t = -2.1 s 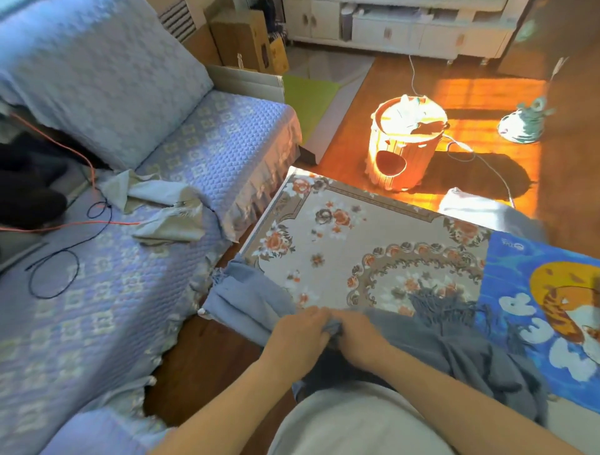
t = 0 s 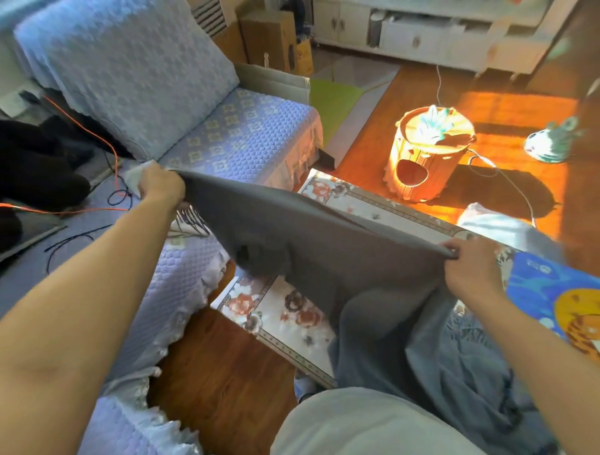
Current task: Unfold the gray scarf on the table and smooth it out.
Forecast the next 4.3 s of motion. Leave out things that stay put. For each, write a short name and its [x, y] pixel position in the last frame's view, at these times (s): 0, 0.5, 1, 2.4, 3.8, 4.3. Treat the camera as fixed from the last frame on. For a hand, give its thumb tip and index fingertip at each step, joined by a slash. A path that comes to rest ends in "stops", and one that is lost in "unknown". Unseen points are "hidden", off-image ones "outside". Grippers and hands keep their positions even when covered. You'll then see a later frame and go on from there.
gray fringed scarf: [375, 305] [413, 329] [437, 190] [369, 282] outside outside
left hand: [165, 174]/[170, 169] [196, 203]/[201, 201] [232, 29]/[250, 17] [316, 358]/[325, 351] outside outside
right hand: [458, 262]/[438, 250] [493, 297]/[490, 299] outside [465, 430]/[454, 418] outside outside

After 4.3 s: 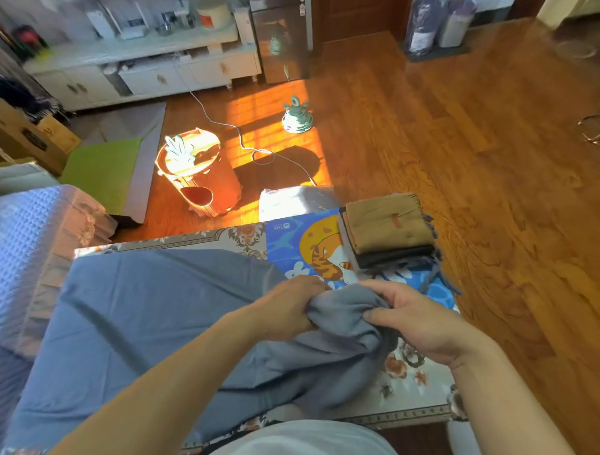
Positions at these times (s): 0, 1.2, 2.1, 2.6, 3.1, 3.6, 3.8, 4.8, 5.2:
gray fringed scarf: [206, 310] [286, 325] [322, 320] [340, 320] [465, 285] [435, 298] [442, 272] [279, 318] [279, 318]
left hand: [321, 319]/[326, 307] [342, 196]/[342, 203] [353, 168]/[351, 166] [415, 129]/[437, 136] outside [579, 142]/[586, 146] [590, 125]/[595, 116] [128, 431]/[129, 432] outside
right hand: [359, 316]/[337, 298] [416, 249]/[437, 224] [553, 243]/[535, 245] [534, 333]/[520, 333] outside outside outside [377, 324]/[376, 321] [241, 347]/[238, 350]

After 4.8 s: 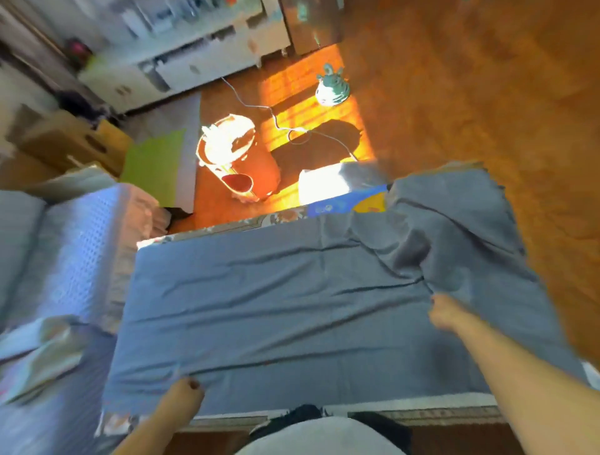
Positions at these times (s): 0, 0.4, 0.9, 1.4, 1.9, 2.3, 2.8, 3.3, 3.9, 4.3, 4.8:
gray fringed scarf: [333, 310] [333, 310] [217, 315] [253, 328] [312, 312] [285, 303] [286, 302] [396, 275] [399, 267] [294, 280] [118, 351]
left hand: [191, 411]/[192, 413] [153, 439]/[155, 442] [124, 406]/[120, 418] outside [244, 279]/[233, 271] [174, 316]/[174, 311] [242, 294]/[241, 274] [406, 199]/[396, 190] [465, 229]/[441, 229] [262, 209]/[264, 215] [143, 271]/[111, 213]
right hand: [435, 313]/[433, 309] [288, 335]/[285, 338] [225, 358]/[229, 344] [307, 326]/[317, 321] [337, 331]/[356, 324] [312, 296]/[316, 286] [299, 307]/[303, 302] [458, 256]/[469, 244] [470, 244]/[507, 199] [464, 277]/[463, 281] [158, 258]/[158, 245]

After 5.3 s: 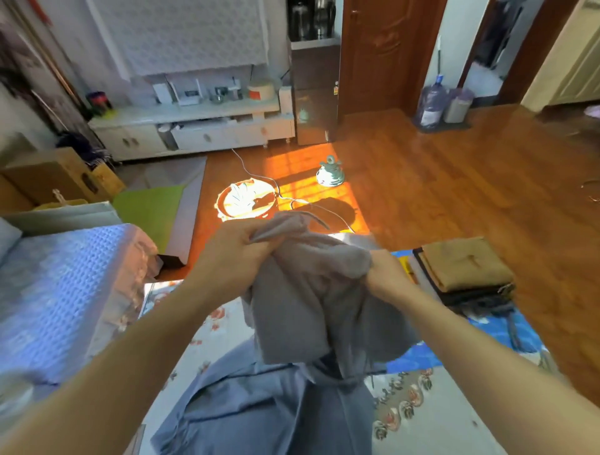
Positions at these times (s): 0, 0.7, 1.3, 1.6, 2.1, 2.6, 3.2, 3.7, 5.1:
gray fringed scarf: [305, 347] [285, 397] [275, 166] [271, 231] [275, 367] [281, 365] [280, 365] [302, 363] [268, 267]
left hand: [281, 228]/[291, 237] [167, 448]/[161, 434] outside [109, 68]/[113, 64] [174, 359]/[169, 358] outside/[140, 447] [190, 444]/[182, 443] outside [120, 204]/[111, 208]
right hand: [355, 270]/[354, 274] [412, 434]/[414, 422] outside [348, 73]/[343, 66] [368, 337]/[357, 334] outside [358, 441]/[368, 447] [407, 443]/[412, 421] [382, 153]/[384, 149]

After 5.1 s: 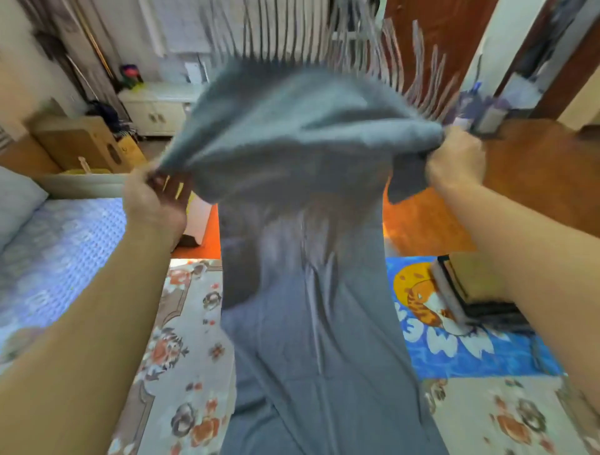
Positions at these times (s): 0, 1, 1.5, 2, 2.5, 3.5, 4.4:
gray fringed scarf: [309, 253] [319, 358] [323, 361] [326, 357] [323, 207] [317, 354] [309, 355]
left hand: [170, 170]/[162, 172] [293, 430]/[289, 383] [275, 427]/[280, 414] [223, 384]/[227, 391] [213, 59]/[217, 49] outside/[230, 453] outside/[287, 445]
right hand: [442, 147]/[443, 144] [411, 395]/[409, 389] [456, 354]/[438, 343] [443, 396]/[448, 395] [472, 82]/[462, 50] [431, 445]/[414, 436] outside/[467, 448]

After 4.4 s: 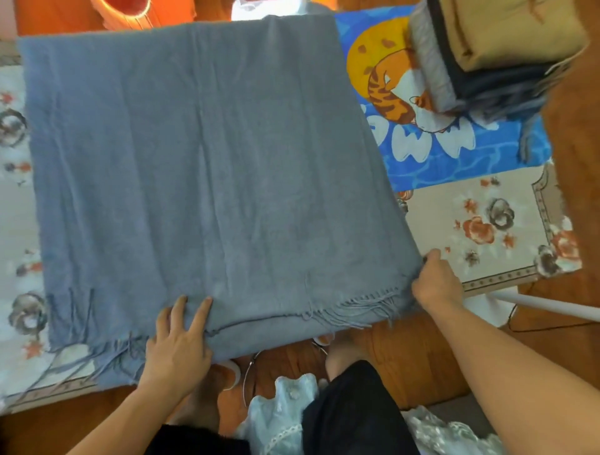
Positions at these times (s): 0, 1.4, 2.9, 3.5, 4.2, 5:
gray fringed scarf: [216, 192] [248, 273] [245, 393] [236, 283] [226, 221] [231, 221]
left hand: [203, 355]/[204, 306] [126, 375]/[124, 382] outside [103, 355]/[102, 335] [87, 220]/[70, 227] [173, 254]/[156, 227]
right hand: [419, 276]/[427, 262] [438, 303]/[430, 303] [526, 290]/[521, 275] [378, 293]/[384, 277] [333, 158]/[356, 152] [289, 185]/[299, 160]

